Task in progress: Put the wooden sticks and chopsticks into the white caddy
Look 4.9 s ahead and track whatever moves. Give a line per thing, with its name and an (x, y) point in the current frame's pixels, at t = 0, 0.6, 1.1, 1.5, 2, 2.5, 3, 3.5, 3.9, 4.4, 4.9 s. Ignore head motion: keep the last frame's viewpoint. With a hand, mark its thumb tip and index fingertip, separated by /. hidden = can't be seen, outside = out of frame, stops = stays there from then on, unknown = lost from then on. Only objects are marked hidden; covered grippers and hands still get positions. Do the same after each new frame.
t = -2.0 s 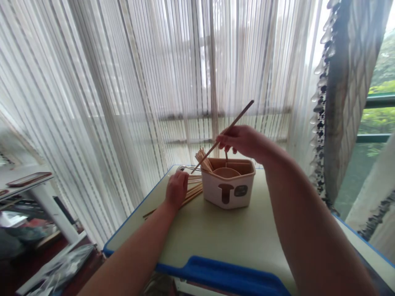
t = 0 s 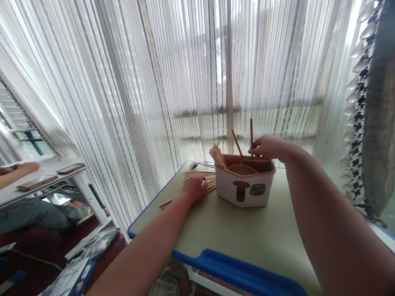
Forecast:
brown wooden chopstick: (252, 146) (238, 146) stops
brown wooden chopstick: hidden hidden (185, 197) (188, 170) (192, 171) (194, 173) (221, 143) (245, 127) (296, 113) (287, 115) (278, 119)
left hand: (207, 182)/(206, 183) (207, 182)/(204, 183) (204, 185)/(201, 188) (191, 169)/(190, 171) (197, 170)/(197, 169) (201, 173)/(201, 170) (204, 171)/(204, 174) (206, 173)/(206, 178) (209, 174)/(208, 180) stops
right hand: (249, 154)/(252, 157) (245, 154)/(245, 152) (239, 155)/(245, 157) (240, 157)/(244, 156) (217, 159)/(213, 155) (213, 158)/(214, 162) (235, 114)/(234, 118) (237, 127)/(238, 137) (284, 115)/(283, 126) (276, 118)/(276, 129) (267, 124)/(269, 134)

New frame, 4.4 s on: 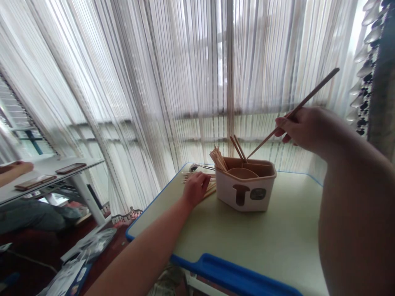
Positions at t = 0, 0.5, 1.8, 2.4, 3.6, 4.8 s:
brown wooden chopstick: (288, 118) (279, 123) (253, 148) (258, 131) (248, 147) (242, 148)
left hand: (209, 177)/(208, 183) (210, 178)/(208, 184) (211, 180)/(209, 185) (211, 180)/(209, 186) (212, 183)/(211, 186) (225, 196)/(220, 177)
right hand: (277, 122)/(277, 133) (268, 127)/(270, 138) (251, 148)/(253, 150) (256, 131)/(256, 136) (238, 153)/(244, 161) (232, 144)/(232, 153)

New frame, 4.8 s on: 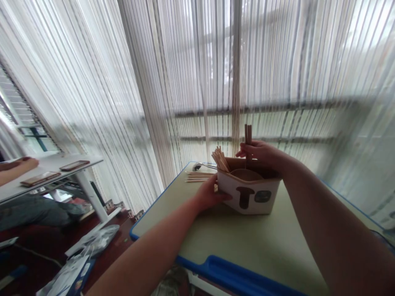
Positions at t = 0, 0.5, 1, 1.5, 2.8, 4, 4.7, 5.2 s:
brown wooden chopstick: hidden (184, 200) (183, 200) (187, 182) (203, 176) (310, 96) (279, 125) (261, 145)
left hand: (230, 199)/(226, 178) (218, 191)/(216, 181) (201, 187)/(201, 190) (199, 171)/(200, 172) (210, 178)/(211, 174) (212, 179)/(213, 172) (214, 180)/(214, 176) (214, 185)/(213, 182)
right hand: (239, 144)/(239, 153) (240, 155)/(243, 156) (251, 158)/(259, 162) (264, 151)/(268, 155) (223, 163)/(222, 165) (293, 106)/(291, 119) (273, 129)/(272, 136) (260, 152)/(261, 156)

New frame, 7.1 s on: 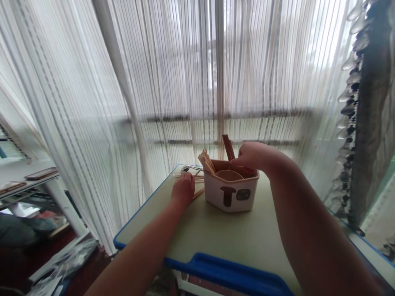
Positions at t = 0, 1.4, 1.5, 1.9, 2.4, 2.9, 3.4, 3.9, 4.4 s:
brown wooden chopstick: (187, 183) (185, 186) (186, 186) (202, 166) (219, 147) (225, 140) (259, 112) (269, 122) (245, 146)
left hand: (193, 177)/(192, 179) (194, 183)/(194, 179) (194, 183)/(193, 179) (195, 182)/(196, 179) (196, 183)/(198, 181) (197, 183)/(198, 183) (198, 184)/(199, 186) (201, 185)/(202, 187) unknown
right hand: (232, 163)/(243, 169) (205, 163)/(207, 165) (206, 170)/(204, 168) (216, 148)/(214, 147) (223, 138)/(221, 137) (220, 143)/(219, 148) (231, 145)/(230, 151) (252, 147)/(253, 154) (244, 167)/(247, 169)

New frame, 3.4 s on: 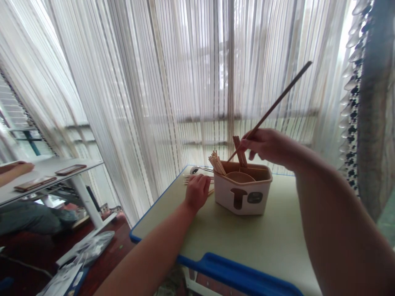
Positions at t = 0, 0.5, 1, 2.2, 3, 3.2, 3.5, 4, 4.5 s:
brown wooden chopstick: (267, 115) (276, 124) (254, 146) (244, 153) (243, 151) (242, 151) (246, 152) stops
brown wooden chopstick: hidden hidden hidden hidden (191, 196) (190, 193) (190, 194) (191, 183) (195, 179)
right hand: (241, 144)/(240, 150) (261, 147)/(261, 153) (253, 165)/(256, 168) (247, 162)/(248, 161) (241, 152)/(244, 149) (239, 150)/(242, 149) (243, 152)/(245, 152) (237, 141)/(240, 140) (214, 158)/(213, 159)

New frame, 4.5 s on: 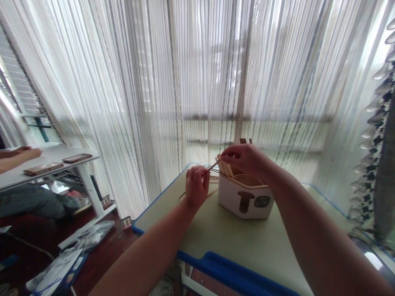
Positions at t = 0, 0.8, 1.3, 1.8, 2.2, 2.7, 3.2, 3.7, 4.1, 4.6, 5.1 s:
brown wooden chopstick: (201, 177) (230, 150) (236, 143) (305, 115) (310, 131) (308, 131) (270, 155) (281, 152) stops
brown wooden chopstick: hidden hidden hidden hidden hidden hidden hidden hidden (189, 194) (190, 183) (196, 176)
left hand: (207, 174)/(207, 172) (210, 175)/(210, 175) (210, 176)/(211, 176) (211, 177)/(212, 179) (213, 178)/(212, 180) (214, 179)/(213, 180) (215, 182)/(213, 183) (211, 194)/(210, 195) (208, 189)/(208, 190) (203, 175)/(205, 174) (204, 173)/(206, 170)
right hand: (223, 158)/(221, 158) (237, 134)/(235, 142) (228, 148)/(227, 151) (292, 117)/(289, 129) (295, 133)/(296, 140) (292, 137)/(293, 142) (263, 169)/(267, 168) (275, 167)/(281, 171) (263, 166)/(274, 174) (259, 163)/(265, 166) (241, 166)/(243, 164)

